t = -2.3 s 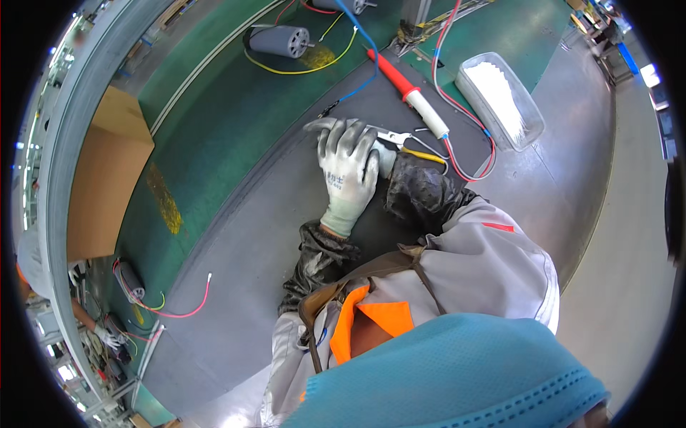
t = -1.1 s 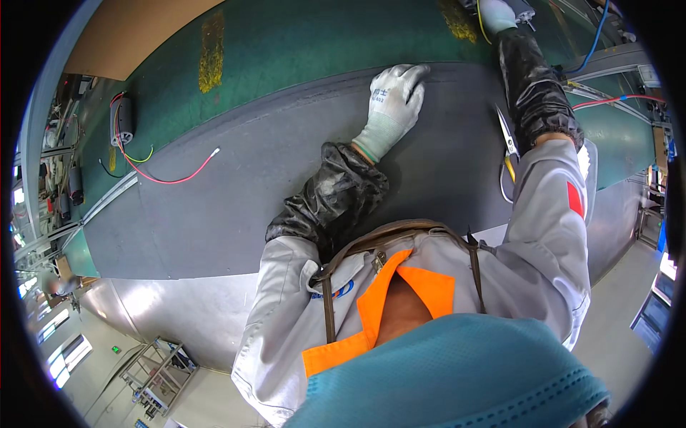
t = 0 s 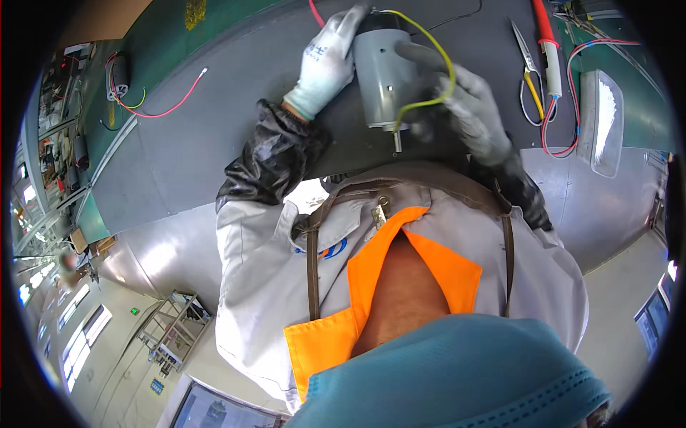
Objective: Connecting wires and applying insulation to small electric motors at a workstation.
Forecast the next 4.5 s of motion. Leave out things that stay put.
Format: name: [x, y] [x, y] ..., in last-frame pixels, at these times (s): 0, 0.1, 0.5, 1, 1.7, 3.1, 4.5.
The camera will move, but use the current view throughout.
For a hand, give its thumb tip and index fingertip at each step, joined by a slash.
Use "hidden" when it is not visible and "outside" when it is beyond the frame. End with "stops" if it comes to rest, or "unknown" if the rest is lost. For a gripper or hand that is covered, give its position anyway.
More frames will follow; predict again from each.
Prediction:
gray electric motor with wires: [384, 73] [378, 75] [379, 75] [386, 72] [362, 86] [380, 95] [399, 109]
white zip tie: hidden hidden hidden hidden hidden [486, 92] [418, 30]
left hand: [354, 43]/[363, 5] [347, 48]/[347, 24] [338, 56]/[332, 42] [322, 55]/[335, 58] [350, 35]/[340, 42] [368, 56]/[341, 76] [392, 51]/[395, 44]
right hand: [431, 80]/[403, 62] [426, 53]/[405, 43] [564, 36]/[558, 22] [419, 82]/[415, 75] [586, 83]/[574, 71] [514, 85]/[480, 62] [431, 37]/[420, 12]

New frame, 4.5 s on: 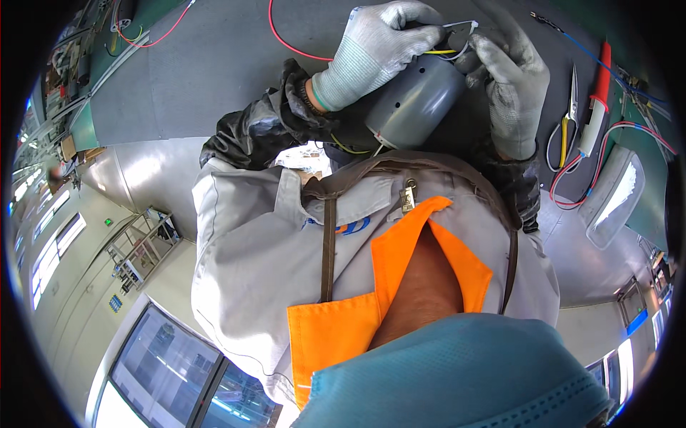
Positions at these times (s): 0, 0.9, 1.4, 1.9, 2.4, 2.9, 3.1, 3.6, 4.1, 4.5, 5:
gray electric motor with wires: [418, 98] [426, 102] [423, 99] [431, 112] [441, 103] [421, 102] [409, 98] [414, 99] [422, 99] [424, 106] [437, 108]
yellow-handled scissors: [569, 118] [569, 118] [569, 118] [569, 118] [569, 118] [569, 118] [569, 118] [569, 118] [560, 113] [525, 122] [544, 144]
white zip tie: [469, 27] [481, 36] [484, 36] [485, 44] [486, 39] [497, 35] [485, 74] [508, 31] [478, 14] [476, 13] [486, 60]
left hand: [432, 37]/[438, 31] [463, 37]/[468, 30] [456, 39]/[460, 31] [463, 53]/[475, 27] [448, 48]/[455, 18] [472, 67]/[472, 56] [434, 60]/[446, 48] [442, 72]/[446, 45] [480, 39]/[479, 42] [448, 33]/[477, 16] [441, 20]/outside
right hand: [481, 41]/[479, 8] [493, 46]/[474, 14] [498, 42]/[484, 10] [511, 50]/[509, 29] [515, 30]/[511, 31] [526, 25]/[507, 15] [500, 59]/[483, 66] [526, 48]/[536, 31] [526, 127]/[548, 108] [515, 163]/[534, 137] [534, 166]/[540, 125]

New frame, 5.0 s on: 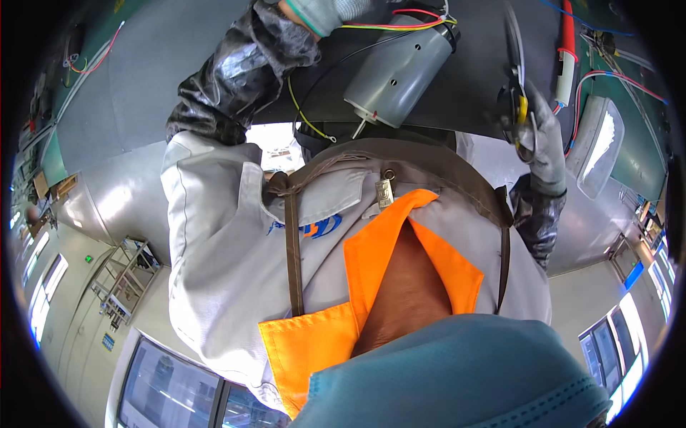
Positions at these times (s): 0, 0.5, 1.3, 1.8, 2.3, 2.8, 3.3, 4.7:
gray electric motor with wires: [402, 73] [388, 69] outside hidden hidden hidden hidden hidden
yellow-handled scissors: [520, 86] [486, 61] [527, 32] stops
blue test lead with clip: [557, 10] [557, 10] [557, 10] [557, 10] [481, 67] [500, 59] [508, 53] [504, 73]
left hand: outside outside outside [258, 84]/[281, 77] [322, 22]/[352, 32] outside outside outside
right hand: [512, 116]/[511, 77] [469, 85]/[477, 43] outside [581, 36]/[573, 21] [424, 57]/[406, 36] [463, 17]/outside [463, 12]/outside [468, 36]/outside

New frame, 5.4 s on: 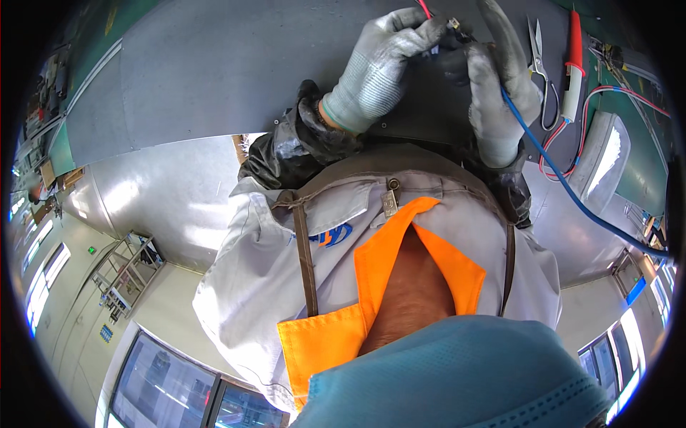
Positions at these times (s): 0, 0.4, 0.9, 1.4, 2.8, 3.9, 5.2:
red and white test probe: [575, 67] [575, 67] [575, 67] [586, 61] [575, 45] [578, 52] [578, 52]
blue test lead with clip: [508, 101] [511, 96] [508, 100] [482, 50] [477, 46] [592, 19] [592, 19]
left hand: [433, 17]/[450, 21] [432, 5]/[445, 11] [429, 8]/[439, 15] outside outside/[413, 2] outside [316, 40]/[312, 4]
right hand: [471, 54]/[490, 12] [480, 57]/[491, 15] [478, 54]/[489, 11] [538, 57]/[554, 27] [553, 84]/[569, 51] unknown

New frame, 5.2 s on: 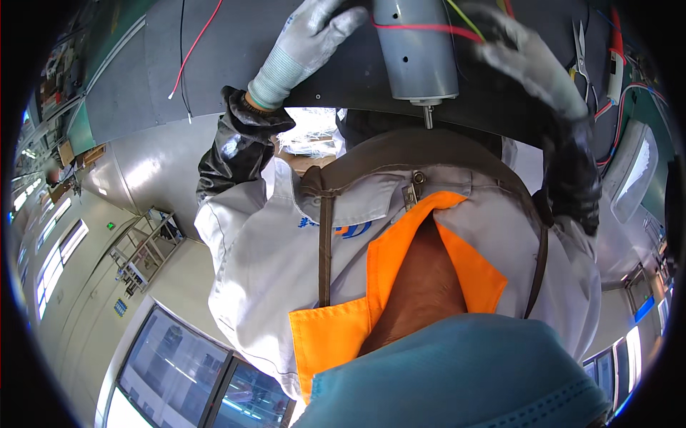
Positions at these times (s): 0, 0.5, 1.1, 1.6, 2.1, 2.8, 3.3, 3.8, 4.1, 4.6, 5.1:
gray electric motor with wires: [417, 49] [424, 40] [415, 52] [464, 86] [437, 81] [382, 89] [426, 81] [449, 89] [455, 90] [476, 106] [483, 90]
white zip tie: hidden hidden hidden hidden [433, 38] [379, 41] [454, 7] [481, 20] [486, 20] [489, 33] [480, 27]
left hand: [370, 14]/outside outside/[356, 27] outside/[340, 7] [399, 10]/[366, 37] [351, 21]/[373, 28] [373, 10]/[375, 50] [423, 23]/[427, 17] [458, 30]/[461, 22] [457, 32]/[461, 26] [474, 34]/[477, 21] [464, 39]/[470, 12]
right hand: [483, 59]/[475, 23] [309, 110]/[310, 94] [651, 146]/[651, 147] unknown

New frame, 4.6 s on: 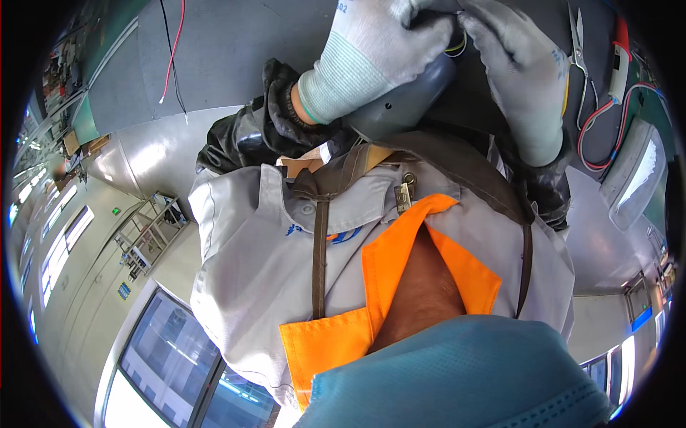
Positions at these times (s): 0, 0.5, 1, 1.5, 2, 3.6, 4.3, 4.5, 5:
gray electric motor with wires: [407, 98] [414, 80] [407, 94] [431, 94] [404, 90] hidden hidden hidden hidden
yellow-handled scissors: [579, 64] [579, 64] [579, 64] [547, 87] [533, 118] [556, 73] [556, 73] hidden hidden
blue test lead with clip: hidden hidden hidden hidden hidden hidden [535, 58] [579, 97] [536, 83]
white zip tie: [459, 16] [458, 11] [462, 61] [500, 35] [484, 34] hidden hidden hidden hidden
left hand: [433, 18]/[438, 3] [420, 24]/outside [415, 46]/[431, 29] [435, 58]/[441, 27] [502, 10]/[498, 15] outside [354, 4]/outside outside outside
right hand: [470, 21]/outside outside [498, 44]/[473, 48] [561, 32]/[564, 18] [544, 162]/[558, 121] [574, 14]/outside [476, 29]/[462, 4] [537, 36]/outside [494, 24]/outside

